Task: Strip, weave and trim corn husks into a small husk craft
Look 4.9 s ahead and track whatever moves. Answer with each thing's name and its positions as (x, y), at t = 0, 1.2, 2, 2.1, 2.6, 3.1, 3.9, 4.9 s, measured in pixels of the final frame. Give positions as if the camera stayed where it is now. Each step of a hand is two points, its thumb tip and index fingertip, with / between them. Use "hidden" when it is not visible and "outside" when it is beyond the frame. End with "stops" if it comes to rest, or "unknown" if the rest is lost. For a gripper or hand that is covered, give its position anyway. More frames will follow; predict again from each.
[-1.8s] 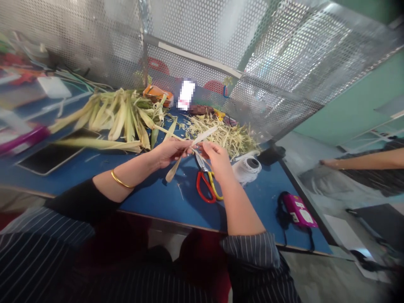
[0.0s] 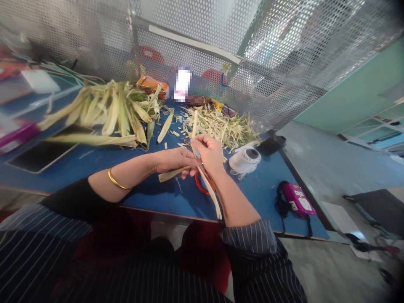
woven corn husk strips: (196, 163) (195, 148) (188, 135) (188, 136) (186, 132) (186, 135) (194, 146) (191, 146)
left hand: (203, 162)/(197, 173) (198, 147)/(196, 152) (191, 138)/(193, 136) (191, 138)/(192, 135) (187, 132)/(191, 132) (191, 135)/(190, 138) (197, 150)/(194, 155) (195, 144)/(195, 152)
right hand: (195, 138)/(194, 141) (198, 137)/(197, 141) (188, 146)/(189, 153) (187, 147)/(187, 153) (193, 141)/(194, 143) (189, 145)/(189, 154) (197, 137)/(201, 146) (201, 134)/(192, 138)

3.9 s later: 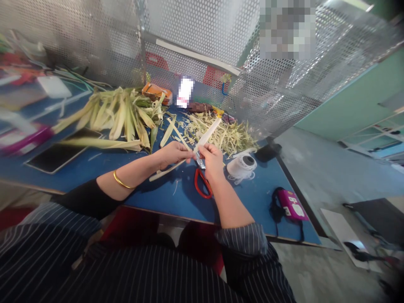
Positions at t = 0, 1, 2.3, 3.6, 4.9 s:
woven corn husk strips: (194, 152) (192, 152) (193, 163) (186, 145) (185, 140)
left hand: (197, 156)/(194, 160) (196, 151)/(195, 158) (200, 162)/(196, 172) (190, 145)/(191, 147) (191, 141)/(188, 144)
right hand: (198, 144)/(200, 152) (201, 142)/(193, 144) (196, 146)/(194, 149) (178, 161)/(175, 162) (194, 150)/(189, 149)

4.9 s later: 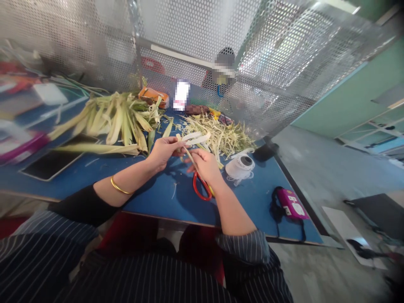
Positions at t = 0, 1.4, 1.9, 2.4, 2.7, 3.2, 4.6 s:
woven corn husk strips: (182, 143) (194, 156) (190, 150) (192, 150) (191, 149) (191, 148) (191, 152)
left hand: (188, 143)/(185, 147) (197, 163)/(195, 163) (193, 151)/(190, 154) (194, 153)/(191, 157) stops
right hand: (191, 153)/(187, 152) (197, 148)/(199, 159) (203, 158)/(196, 155) (204, 148)/(204, 158) (199, 153)/(201, 161) (201, 150)/(197, 151) (195, 152)/(191, 153)

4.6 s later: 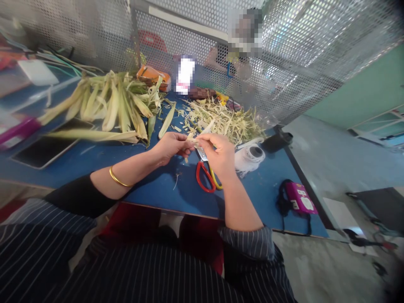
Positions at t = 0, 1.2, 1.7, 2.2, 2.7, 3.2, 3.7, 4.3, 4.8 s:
woven corn husk strips: (194, 141) (194, 144) (195, 148) (198, 152) (197, 156) (198, 147) (187, 130) (187, 127) (193, 135)
left hand: (196, 144)/(194, 147) (198, 148)/(195, 150) (195, 155)/(194, 160) (197, 161)/(192, 165) (203, 160)/(197, 164) (202, 151)/(196, 158) (193, 128)/(192, 134) (189, 128)/(192, 129) (195, 136)/(195, 137)
right hand: (199, 140)/(195, 141) (196, 143)/(198, 138) (197, 142)/(197, 146) (211, 133)/(207, 135) (202, 137)/(198, 136) (204, 134)/(201, 141) (193, 144)/(193, 148) (181, 153)/(181, 164) (205, 133)/(205, 134)

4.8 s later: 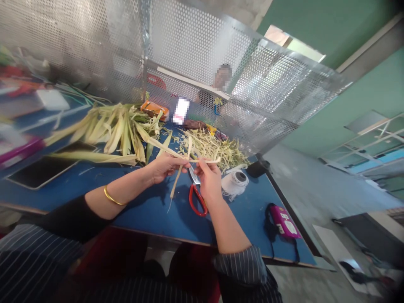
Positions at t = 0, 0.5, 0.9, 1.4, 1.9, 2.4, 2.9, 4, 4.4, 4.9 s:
woven corn husk strips: (188, 161) (186, 163) (191, 168) (192, 175) (191, 179) (191, 184) (192, 183) (192, 174) stops
left hand: (190, 162)/(190, 163) (190, 162)/(187, 165) (195, 165)/(191, 176) (196, 175)/(192, 183) (197, 183)/(187, 190) (198, 183)/(190, 191) (198, 182)/(190, 191) (195, 173)/(193, 179) (193, 176)/(190, 184) (195, 176)/(192, 183)
right hand: (198, 160)/(199, 160) (213, 158)/(217, 156) (195, 162)/(193, 170) (204, 160)/(208, 156) (192, 167)/(193, 171) (199, 161)/(200, 153) (213, 158)/(222, 144) (211, 158)/(210, 156) (192, 162)/(191, 165) (193, 161)/(188, 169)

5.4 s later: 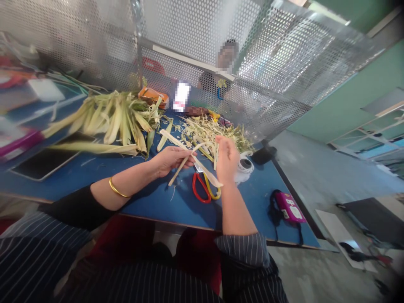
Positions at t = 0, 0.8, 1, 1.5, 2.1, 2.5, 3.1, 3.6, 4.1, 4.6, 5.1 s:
woven corn husk strips: (191, 153) (186, 149) (186, 148) (187, 147) (186, 147) (191, 157) (190, 164) (192, 164) (187, 150) (188, 151) (190, 155)
left hand: (194, 152)/(196, 156) (191, 150)/(192, 147) (190, 150)/(191, 147) (190, 148)/(190, 148) (189, 146)/(189, 149) (196, 156)/(193, 163) (196, 166)/(192, 173) (197, 173)/(189, 179) (193, 148)/(190, 154) (192, 144)/(192, 154) (194, 153)/(191, 159)
right hand: (222, 142)/(214, 141) (183, 160)/(185, 169) (183, 161)/(185, 171) (192, 153)/(194, 150) (194, 151)/(190, 163) (195, 149)/(195, 156) (194, 151)/(195, 153) (194, 152)/(197, 158) (188, 155)/(191, 165) (199, 147)/(194, 154) (199, 147)/(196, 152)

